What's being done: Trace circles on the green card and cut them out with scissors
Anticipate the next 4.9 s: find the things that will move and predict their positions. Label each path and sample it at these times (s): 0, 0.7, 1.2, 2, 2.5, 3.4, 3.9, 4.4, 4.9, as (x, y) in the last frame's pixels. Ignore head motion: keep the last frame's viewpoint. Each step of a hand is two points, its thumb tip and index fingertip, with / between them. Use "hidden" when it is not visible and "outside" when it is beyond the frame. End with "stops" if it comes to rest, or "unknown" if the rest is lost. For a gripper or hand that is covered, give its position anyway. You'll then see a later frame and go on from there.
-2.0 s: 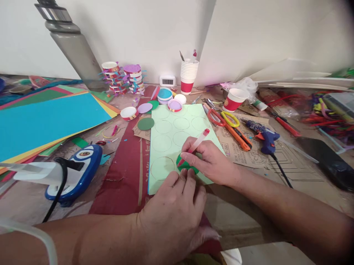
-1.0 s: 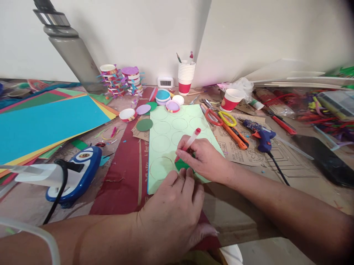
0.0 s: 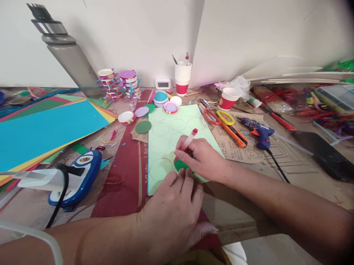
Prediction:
red and white pen: (186, 144) (186, 146) (205, 126) (229, 107) (228, 107) (229, 109) (231, 109) (217, 144) (222, 143)
bright green circle template: (185, 163) (185, 163) (185, 163) (202, 162) (221, 165) (215, 161) stops
left hand: (215, 228)/(197, 184) (215, 226)/(198, 184) (214, 217)/(196, 183) (205, 182)/(206, 170) (221, 161)/(215, 154) (212, 174)/(213, 168) (212, 174)/(213, 169) (210, 175)/(212, 170) (212, 178)/(213, 168)
right hand: (176, 152)/(180, 158) (175, 156)/(180, 162) (190, 130)/(195, 140) (215, 110)/(216, 117) (215, 111)/(215, 119) (213, 113)/(215, 124) (214, 111)/(215, 120) (207, 143)/(204, 139) (209, 147)/(207, 138)

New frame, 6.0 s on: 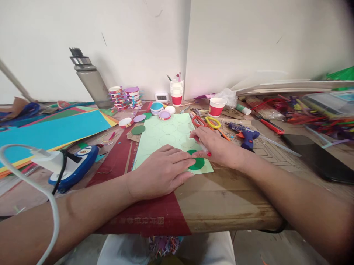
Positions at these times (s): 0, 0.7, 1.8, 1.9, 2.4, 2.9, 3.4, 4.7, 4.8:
left hand: (193, 175)/(197, 165) (188, 166)/(191, 165) (143, 113)/(152, 125) (139, 111)/(148, 123) (137, 112)/(147, 123) (142, 113)/(150, 126) (164, 133)/(171, 144) (186, 175)/(193, 174) (186, 175)/(193, 174)

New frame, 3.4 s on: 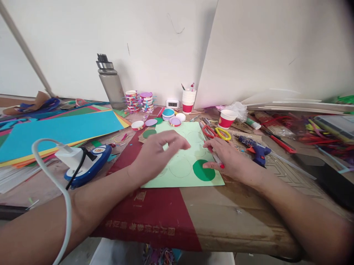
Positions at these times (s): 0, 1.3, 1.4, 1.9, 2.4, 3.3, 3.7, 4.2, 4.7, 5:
red and white pen: (215, 156) (215, 158) (215, 157) (214, 157) (216, 152) (215, 157) (216, 157) (217, 155) (222, 144) (217, 146)
left hand: (183, 140)/(188, 152) (199, 185)/(205, 184) (199, 185)/(205, 184) (197, 183)/(204, 184) (197, 181)/(204, 183) (193, 165)/(197, 169) (193, 168)/(193, 174) (205, 197)/(211, 182) (205, 198)/(209, 182) (206, 201)/(208, 182)
right hand: (204, 164)/(204, 151) (203, 165)/(204, 153) (203, 165)/(204, 153) (203, 164)/(204, 153) (204, 158)/(206, 148) (204, 165)/(205, 151) (204, 166)/(205, 151) (208, 155)/(207, 147) (205, 151)/(206, 152) (202, 152)/(204, 157)

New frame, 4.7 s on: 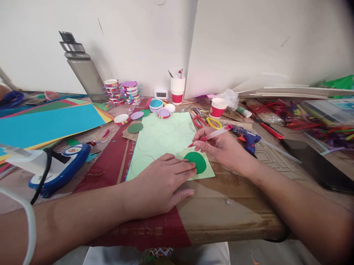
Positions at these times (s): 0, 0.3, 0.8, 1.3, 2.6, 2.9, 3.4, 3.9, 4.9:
red and white pen: (211, 135) (206, 139) (202, 142) (202, 143) (205, 138) (206, 138) (207, 137) (209, 136) (211, 138)
right hand: (193, 144)/(195, 145) (191, 146)/(193, 151) (188, 151)/(191, 154) (188, 150)/(190, 153) (193, 145)/(196, 149) (195, 144)/(198, 148) (196, 143)/(199, 147) (199, 144)/(201, 149) (202, 148)/(207, 153)

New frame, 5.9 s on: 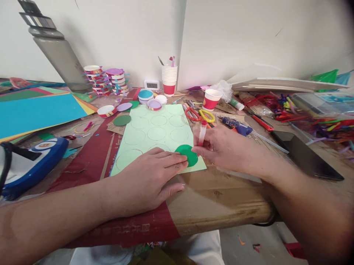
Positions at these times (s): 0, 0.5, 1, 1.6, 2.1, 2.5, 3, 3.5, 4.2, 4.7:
red and white pen: (201, 136) (200, 138) (198, 140) (196, 142) (194, 143) (193, 143) (192, 144) (205, 126) (199, 132) (197, 133)
left hand: (184, 186)/(190, 169) (184, 186)/(191, 169) (182, 183)/(192, 169) (173, 179)/(186, 173) (161, 172)/(176, 166) (161, 172)/(176, 166) (162, 172)/(176, 168) (174, 178)/(187, 171) (173, 181)/(188, 172) (185, 183)/(188, 173)
right hand: (195, 150)/(202, 156) (194, 152)/(201, 158) (193, 155)/(200, 161) (190, 158)/(196, 162) (184, 160)/(193, 163) (181, 160)/(186, 163) (179, 160)/(182, 164) (189, 135)/(194, 142) (186, 139)/(189, 145) (186, 142)/(188, 147)

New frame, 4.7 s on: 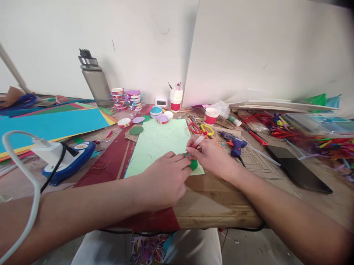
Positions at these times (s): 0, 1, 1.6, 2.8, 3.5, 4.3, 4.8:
red and white pen: (197, 143) (197, 145) (195, 146) (193, 149) (199, 139) (198, 140) (204, 137)
left hand: (186, 183)/(189, 176) (191, 194)/(190, 182) (191, 193)/(190, 185) (191, 195)/(190, 184) (188, 181)/(187, 180) (182, 158)/(182, 158) (183, 159)/(181, 160)
right hand: (188, 149)/(189, 153) (185, 150)/(186, 158) (182, 152)/(184, 159) (181, 156)/(184, 164) (187, 144)/(190, 146) (187, 142)/(191, 143) (189, 141)/(192, 146)

